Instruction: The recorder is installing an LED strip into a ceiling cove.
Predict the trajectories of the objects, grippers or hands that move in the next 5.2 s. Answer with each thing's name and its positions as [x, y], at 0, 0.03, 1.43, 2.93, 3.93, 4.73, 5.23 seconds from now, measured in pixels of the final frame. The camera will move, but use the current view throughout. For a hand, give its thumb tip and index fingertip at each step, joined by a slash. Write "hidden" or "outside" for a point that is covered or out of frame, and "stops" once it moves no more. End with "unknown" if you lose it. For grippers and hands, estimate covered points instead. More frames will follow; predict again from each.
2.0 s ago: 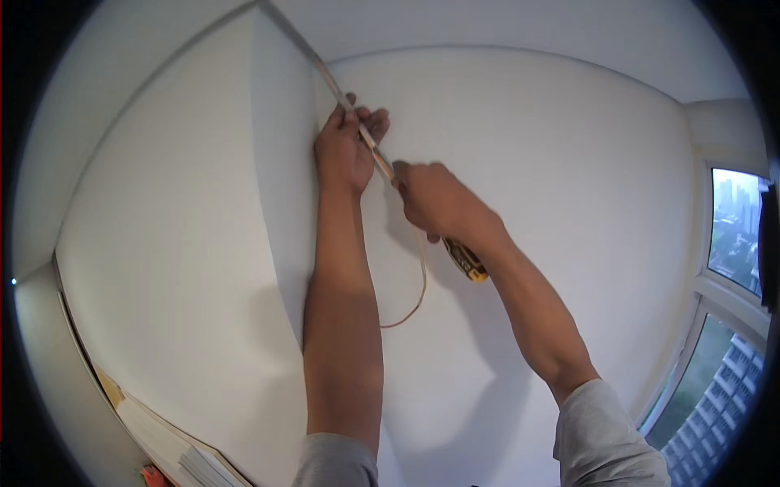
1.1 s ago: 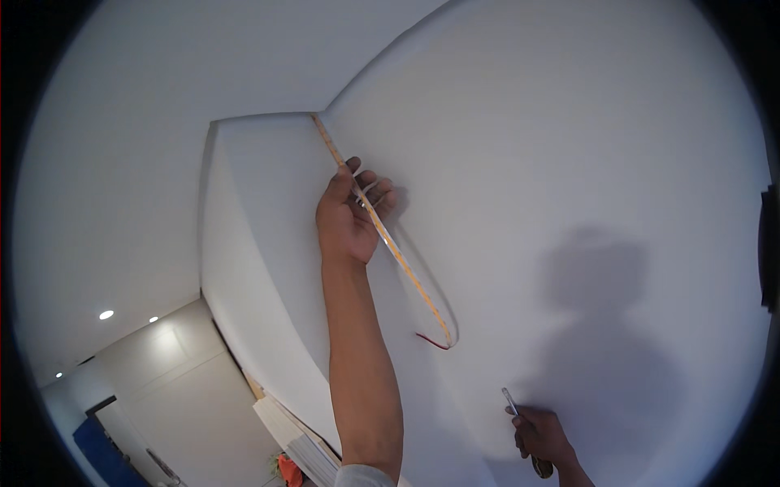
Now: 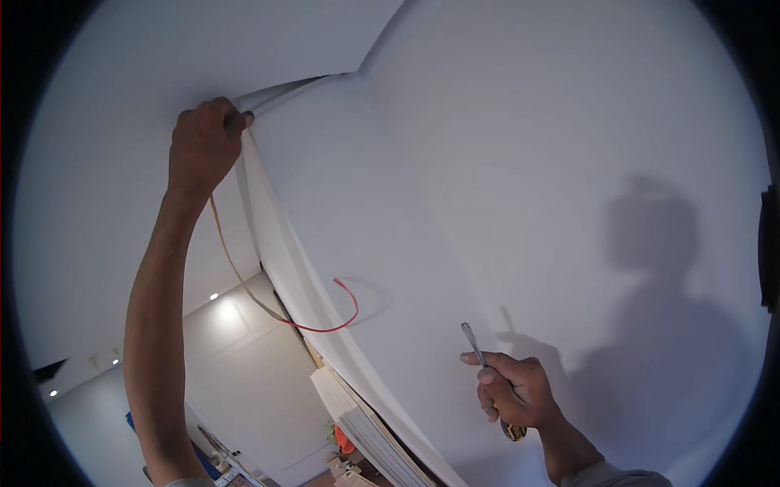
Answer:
LED strip with red and black lead wire: [224, 246] [226, 245] [265, 227] [246, 237] [273, 190] [267, 196] [225, 242]
black and yellow screwdriver: [497, 397] [492, 394] [382, 135] [363, 132] [376, 132] stops
left hand: [248, 116]/[231, 126] [248, 116]/[232, 126] [242, 100]/[239, 128] [237, 119]/[242, 120] [240, 87]/[236, 113] [231, 96]/[225, 121] [234, 111]/[232, 123]
right hand: [486, 378]/[466, 359] [481, 372]/[463, 355] [361, 104]/[357, 78] [349, 99]/[350, 67] [358, 101]/[355, 70] stops

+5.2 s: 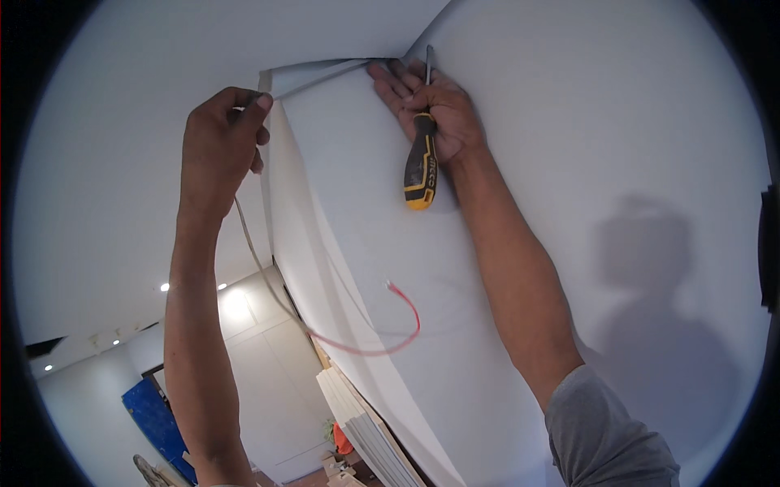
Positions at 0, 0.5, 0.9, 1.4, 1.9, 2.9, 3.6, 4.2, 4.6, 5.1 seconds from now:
LED strip with red and black lead wire: [250, 243] [242, 251] [391, 95] [406, 96] [493, 251] [485, 269] [310, 218] [299, 195] [294, 206] [286, 205]
black and yellow screwdriver: [424, 131] [431, 135] [433, 136] [449, 135] [462, 130] [465, 145] [416, 104] [411, 94] [415, 105] [408, 97]
left hand: [271, 94]/[265, 108] [290, 104]/[282, 128] [386, 149]/[375, 144] [401, 150]/[395, 141] [446, 146]/[469, 162] [452, 167]/[430, 168] [266, 81]/[259, 82] [261, 72]/[252, 81] stops
right hand: [409, 103]/[402, 62] [410, 84]/[402, 75] [384, 63]/[395, 87] [384, 70]/[406, 93] [408, 66]/[403, 90] [400, 82]/[416, 105] [394, 45]/[385, 47] [408, 43]/[415, 35] [407, 41]/[398, 37] [406, 39]/[406, 31]

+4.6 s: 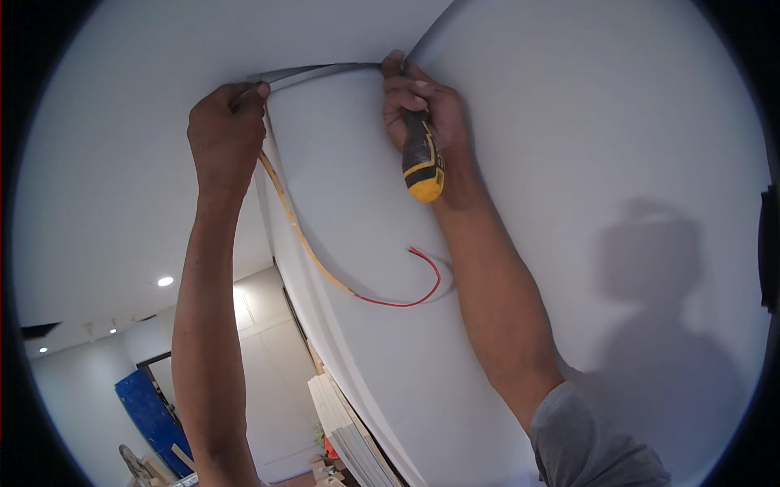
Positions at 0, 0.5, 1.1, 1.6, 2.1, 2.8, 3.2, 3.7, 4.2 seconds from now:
LED strip with red and black lead wire: [294, 222] [286, 221] [292, 212] [270, 210] [232, 212] [288, 204] [321, 216] [334, 206] [276, 223]
black and yellow screwdriver: [417, 129] [411, 121] [419, 135] [401, 207] [389, 223] [439, 215] [462, 207] [374, 101] [370, 102]
left hand: [265, 85]/[257, 95] [263, 90]/[260, 98] [269, 75]/[263, 95] [264, 78]/[262, 94] [245, 75]/[244, 88] [281, 70]/[275, 82] [312, 77]/[307, 88] [310, 77]/[309, 90] [278, 78]/[276, 91]
right hand: [412, 64]/[403, 60] [412, 61]/[412, 53] [415, 62]/[408, 61] [348, 142]/[329, 139] [342, 176]/[322, 172] [394, 164]/[363, 153] [405, 156]/[379, 148] [372, 102]/[348, 74] [383, 101]/[346, 74]

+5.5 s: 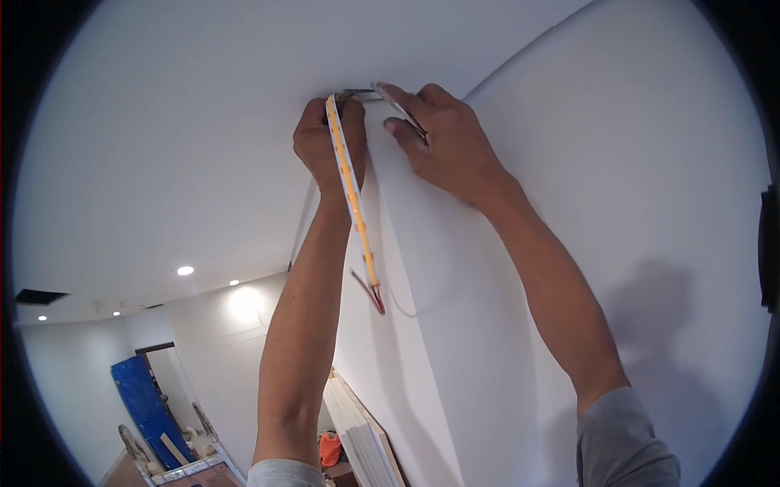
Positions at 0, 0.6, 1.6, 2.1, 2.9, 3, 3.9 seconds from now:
LED strip with red and black lead wire: [347, 183] [445, 60] [398, 145] [424, 57] [367, 59] [321, 54] [273, 154]
black and yellow screwdriver: [423, 136] [471, 102] [445, 105] [417, 97] [420, 106] [422, 107] [414, 166]
left hand: [353, 98]/[351, 111] [368, 96]/[363, 101] [371, 96]/[370, 93] [379, 87]/[369, 97] [365, 90]/[358, 101] [364, 90]/[353, 100] [360, 90]/[351, 112]
right hand: [407, 131]/[385, 92] [385, 75]/[382, 68] [345, 98]/[337, 85] [400, 99]/[402, 86] [408, 106]/[418, 97] [411, 109]/[419, 99] [398, 103]/[390, 110]

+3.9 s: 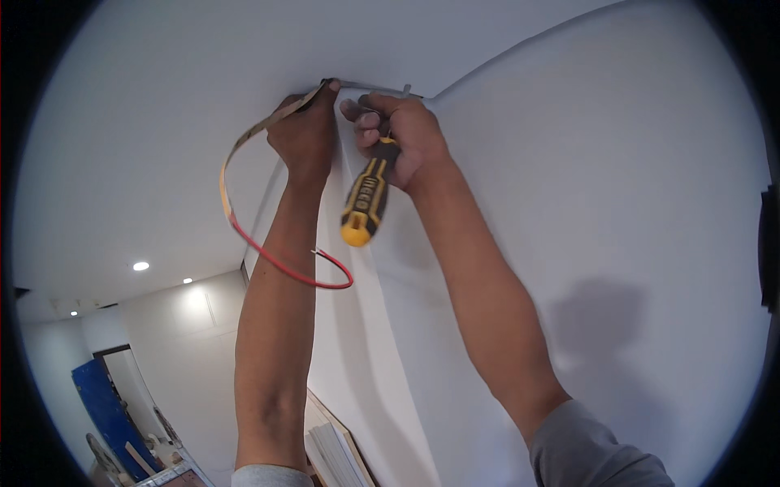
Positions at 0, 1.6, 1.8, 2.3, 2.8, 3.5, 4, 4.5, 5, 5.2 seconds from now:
LED strip with red and black lead wire: [244, 138] [296, 159] [252, 220] [291, 186] [273, 91] [250, 190] [296, 111] stops
black and yellow screwdriver: [383, 158] [367, 160] [360, 147] [387, 160] [492, 396] hidden hidden hidden hidden hidden
left hand: [337, 81]/[324, 103] [236, 124]/[239, 112] [304, 129]/[314, 102] [306, 128]/[316, 77] [286, 120]/[304, 72] [289, 97]/[319, 64] [401, 137]/[406, 96] [420, 135]/[401, 83] [417, 164]/[410, 120] [375, 325]/[365, 259]
right hand: [374, 96]/[364, 102] [378, 87]/[352, 85] [377, 78]/[351, 77] [401, 86]/[384, 85] [476, 363]/[425, 336] outside outside outside outside outside

